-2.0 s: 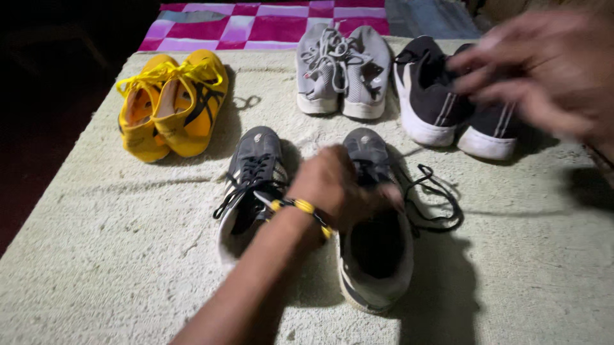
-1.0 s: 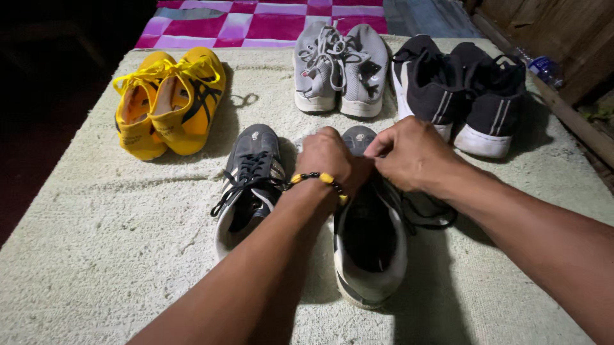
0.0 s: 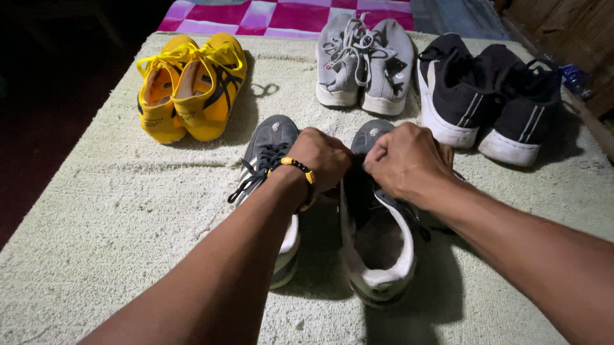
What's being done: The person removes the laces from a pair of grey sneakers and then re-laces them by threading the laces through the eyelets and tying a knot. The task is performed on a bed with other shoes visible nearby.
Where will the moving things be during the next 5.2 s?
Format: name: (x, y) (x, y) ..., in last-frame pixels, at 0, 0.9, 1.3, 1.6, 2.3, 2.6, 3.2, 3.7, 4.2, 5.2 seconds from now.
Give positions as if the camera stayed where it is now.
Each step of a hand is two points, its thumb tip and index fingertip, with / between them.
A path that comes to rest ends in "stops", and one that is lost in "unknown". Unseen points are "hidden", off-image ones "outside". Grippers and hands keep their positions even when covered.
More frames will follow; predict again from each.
dark grey sneaker with white stripes: (377, 216) (385, 216) (384, 216) (384, 217) (387, 216) (386, 217) (381, 211) (379, 211) (384, 213) (389, 228)
black shoelace: (422, 225) (461, 187) (460, 190) (462, 190) (462, 193) (463, 191) (382, 155) (364, 153) (378, 156) (361, 159)
left hand: (344, 156)/(346, 163) (359, 167)/(360, 169) (368, 161)/(363, 165) (374, 159)/(365, 163) (367, 155)/(358, 162) (365, 146)/(358, 145) (312, 122)/(322, 124) (242, 94)/(238, 85) (344, 170)/(337, 146) (224, 104)/(228, 95)
right hand: (369, 162)/(371, 166) (373, 157)/(377, 159) (378, 156)/(381, 157) (377, 158)/(380, 158) (373, 154)/(375, 149) (378, 154)/(384, 151) (397, 158)/(403, 149) (402, 161)/(405, 150) (395, 188)/(404, 174) (413, 185)/(421, 175)

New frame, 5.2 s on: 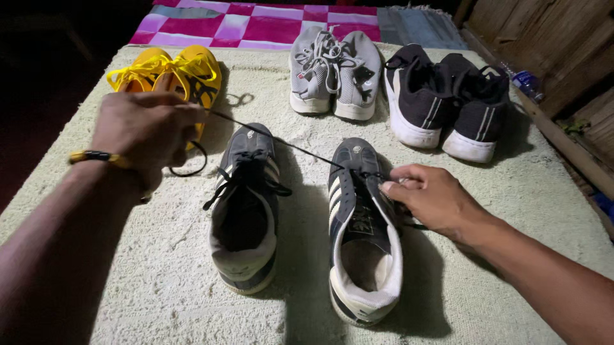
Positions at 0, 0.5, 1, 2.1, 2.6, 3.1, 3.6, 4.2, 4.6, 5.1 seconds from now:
black shoelace: (331, 163) (328, 164) (377, 166) (395, 155) (365, 153) (371, 158) (382, 153) (389, 171) (405, 139) (414, 147)
left hand: (198, 116)/(203, 107) (139, 151)/(148, 127) (270, 128)/(256, 92) (353, 109)/(366, 92) (307, 134)/(312, 121) (347, 134)/(347, 106) (355, 149)/(356, 126) (320, 142)/(326, 121) (403, 140)/(395, 120) (409, 141)/(386, 133)
right hand: (385, 188)/(393, 178) (400, 177)/(403, 182) (412, 119)/(403, 114) (387, 134)/(385, 131) (422, 146)/(430, 159) (382, 157)/(376, 155) (370, 145)/(377, 137) (442, 151)/(433, 149) (424, 141)/(422, 139) (427, 156)/(419, 139)

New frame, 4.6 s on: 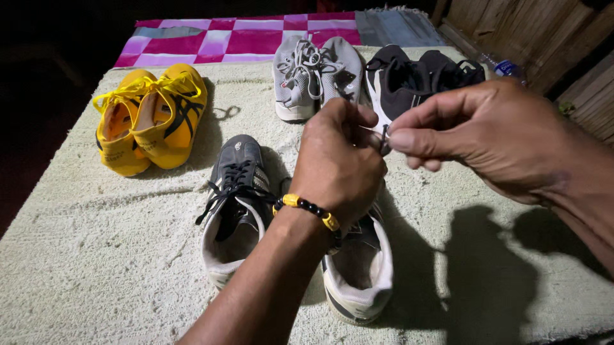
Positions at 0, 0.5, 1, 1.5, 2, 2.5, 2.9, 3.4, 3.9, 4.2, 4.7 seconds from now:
black shoelace: (384, 140) (392, 147) (391, 159) (393, 160) (395, 161) (386, 142) (390, 146) (377, 145) (382, 167) (397, 107) (355, 152)
left hand: (381, 141)/(372, 123) (386, 142)/(364, 137) (389, 141)/(372, 132) (385, 139)/(384, 148) (396, 158)/(390, 188) (384, 148)/(384, 169) (366, 145)/(372, 168) (313, 121)/(307, 140) (366, 112)/(360, 130) (335, 109)/(331, 132) (344, 115)/(347, 130)
right hand: (401, 140)/(401, 138) (406, 155)/(398, 139) (412, 147)/(405, 145) (409, 139)/(406, 145) (404, 149)/(402, 149) (413, 142)/(391, 154) (424, 115)/(410, 127) (500, 106)/(494, 112) (384, 113)/(371, 136) (452, 67)/(449, 82) (382, 225)/(387, 220)

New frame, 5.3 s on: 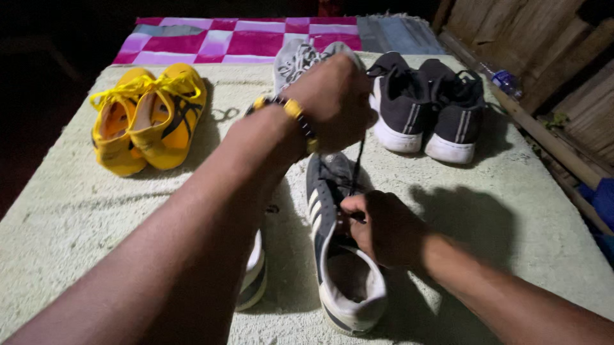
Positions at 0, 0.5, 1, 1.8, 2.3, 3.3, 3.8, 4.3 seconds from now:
black shoelace: (359, 161) (347, 161) (349, 134) (381, 147) (390, 200) (390, 118) (391, 127) (379, 171)
left hand: (375, 109)/(353, 118) (350, 148)/(344, 157) (338, 135)/(334, 149) (377, 96)/(370, 115) (314, 139)/(316, 148) (349, 123)/(349, 149) (281, 134)/(284, 153) (333, 124)/(333, 142)
right hand: (349, 226)/(347, 226) (364, 175)/(362, 176) (354, 184)/(363, 191) (338, 236)/(329, 214) (404, 138)/(390, 147) (552, 48)/(541, 55) outside/(608, 94) (484, 88)/(474, 108)

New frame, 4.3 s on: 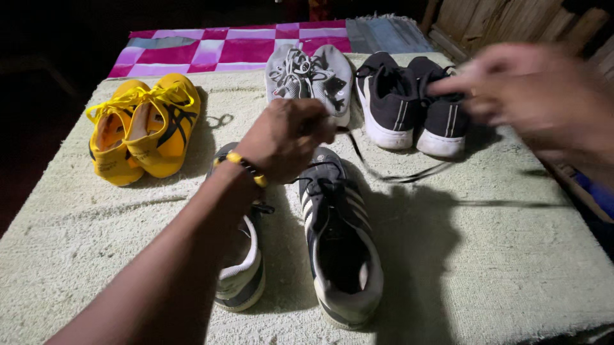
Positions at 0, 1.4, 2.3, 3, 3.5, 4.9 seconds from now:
black shoelace: (369, 168) (327, 162) (345, 171) (359, 165) (371, 102) (404, 119)
left hand: (321, 124)/(322, 142) (325, 134)/(320, 140) (350, 141)/(357, 136) (354, 144)/(352, 139) (348, 119)/(350, 127) (351, 129)/(354, 149)
right hand: (466, 81)/(458, 101) (350, 211)/(340, 209) (317, 224)/(331, 225) (326, 226)/(331, 229) (456, 83)/(443, 104) (561, 43)/(554, 55)

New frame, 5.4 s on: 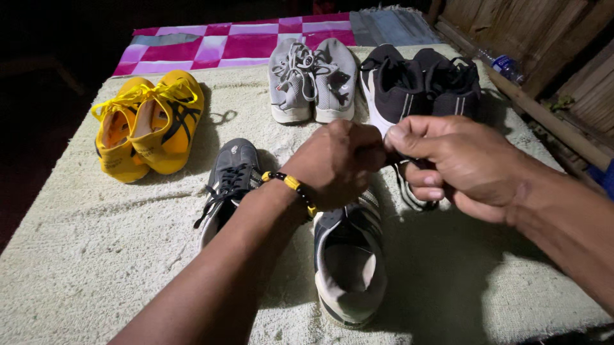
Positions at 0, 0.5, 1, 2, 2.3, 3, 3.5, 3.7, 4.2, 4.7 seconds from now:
black shoelace: (401, 177) (408, 142) (384, 87) (371, 145) (362, 149) (344, 170) (350, 158) (351, 160) (371, 165) (366, 168)
left hand: (366, 162)/(367, 163) (335, 152)/(345, 170) (345, 79)/(351, 91) (351, 73)/(351, 101) (375, 87)/(378, 110) (330, 167)/(337, 165) (339, 174)/(334, 174) (340, 187)/(343, 174) (310, 119)/(311, 127) (260, 143)/(269, 153)
right hand: (400, 129)/(393, 149) (474, 122)/(486, 129) (570, 125)/(552, 135) (427, 183)/(421, 179) (372, 182)/(370, 161) (346, 175)/(342, 168) (369, 191)/(362, 172) (356, 186)/(350, 177) (425, 97)/(433, 99) (429, 180)/(443, 166)

